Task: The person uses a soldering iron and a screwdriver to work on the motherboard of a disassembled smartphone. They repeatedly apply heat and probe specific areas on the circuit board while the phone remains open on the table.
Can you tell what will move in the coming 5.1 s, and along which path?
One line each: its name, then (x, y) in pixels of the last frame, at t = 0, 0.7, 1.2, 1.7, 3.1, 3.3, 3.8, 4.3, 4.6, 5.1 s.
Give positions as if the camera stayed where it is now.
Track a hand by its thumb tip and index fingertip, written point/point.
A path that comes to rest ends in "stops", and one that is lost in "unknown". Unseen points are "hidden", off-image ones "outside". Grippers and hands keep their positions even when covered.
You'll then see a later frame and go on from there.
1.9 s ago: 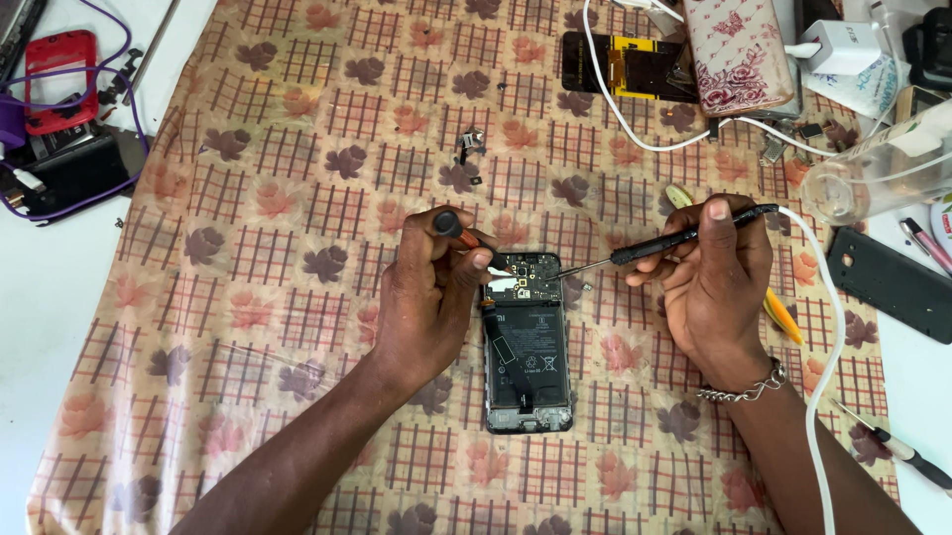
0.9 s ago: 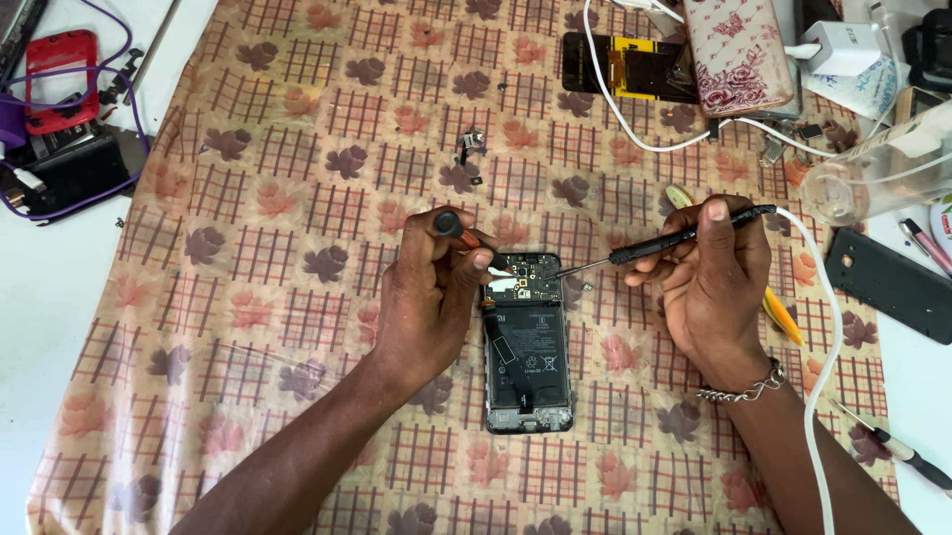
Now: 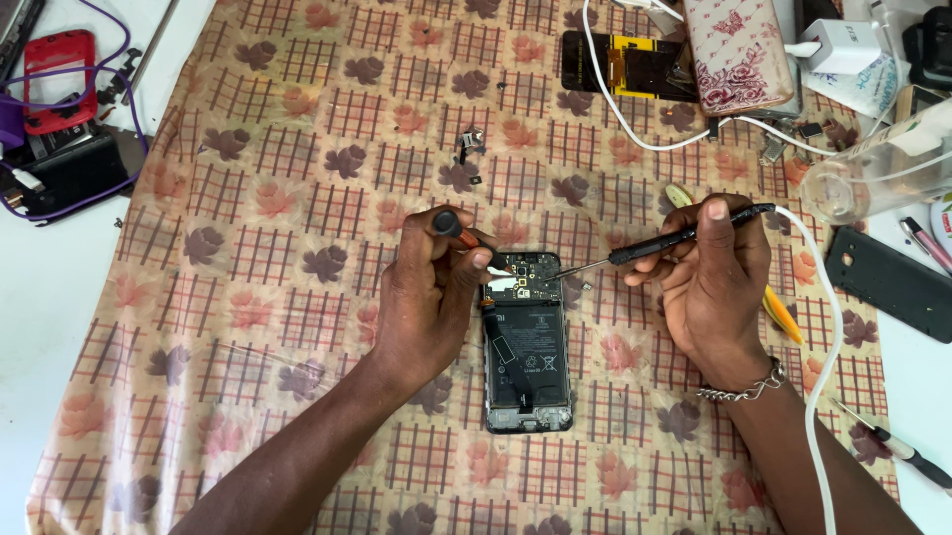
orange and black precision screwdriver: (474, 244) (475, 242) (475, 240) (475, 242) (475, 253) (474, 254) (470, 257) (440, 243) (453, 251) (462, 263)
left hand: (482, 252)/(463, 223) (483, 253)/(462, 222) (484, 252)/(463, 221) (484, 253)/(465, 225) (481, 263)/(463, 235) (483, 264)/(466, 235) (482, 260)/(455, 244) (415, 211)/(428, 178) (433, 223)/(443, 196) (449, 240)/(451, 229)

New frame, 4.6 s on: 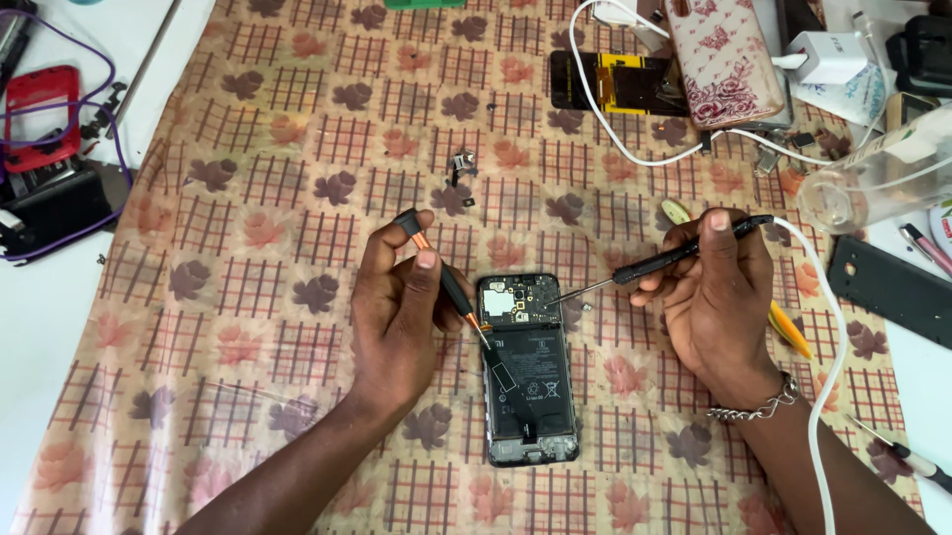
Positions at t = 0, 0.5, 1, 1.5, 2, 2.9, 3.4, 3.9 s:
orange and black precision screwdriver: (445, 278) (454, 291) (471, 296) (478, 297) (479, 296) stops
left hand: (422, 251)/(433, 222) (440, 267)/(442, 256) (469, 283)/(462, 258) (480, 293)/(469, 263) (482, 294)/(470, 259) stops
right hand: (726, 211)/(693, 228) (724, 212)/(691, 231) (728, 214)/(695, 233) (728, 216)/(692, 231) (734, 214)/(697, 230) (740, 210)/(701, 229) (741, 211)/(700, 229) (747, 212)/(703, 228)

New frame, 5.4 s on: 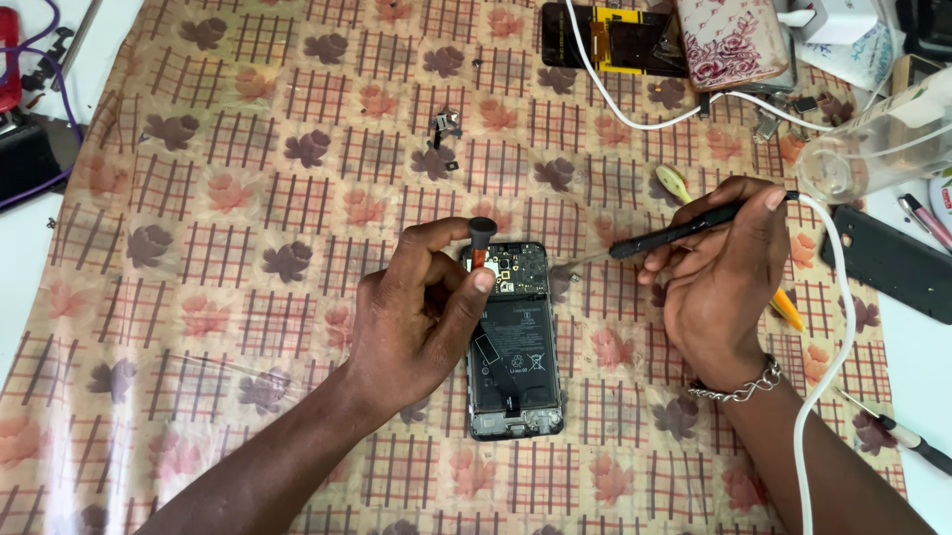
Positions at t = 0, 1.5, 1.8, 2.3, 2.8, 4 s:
orange and black precision screwdriver: (479, 269) (443, 246) (444, 246) (442, 236) (432, 229) (445, 243)
left hand: (480, 273)/(465, 226) (452, 263)/(414, 202) (465, 262)/(386, 188) (476, 260)/(390, 183) (466, 248)/(349, 160) (471, 251)/(402, 184)
right hand: (787, 195)/(716, 208) (772, 192)/(700, 220) (775, 189)/(702, 223) (768, 188)/(697, 216) (772, 189)/(701, 213) (730, 190)/(707, 206)

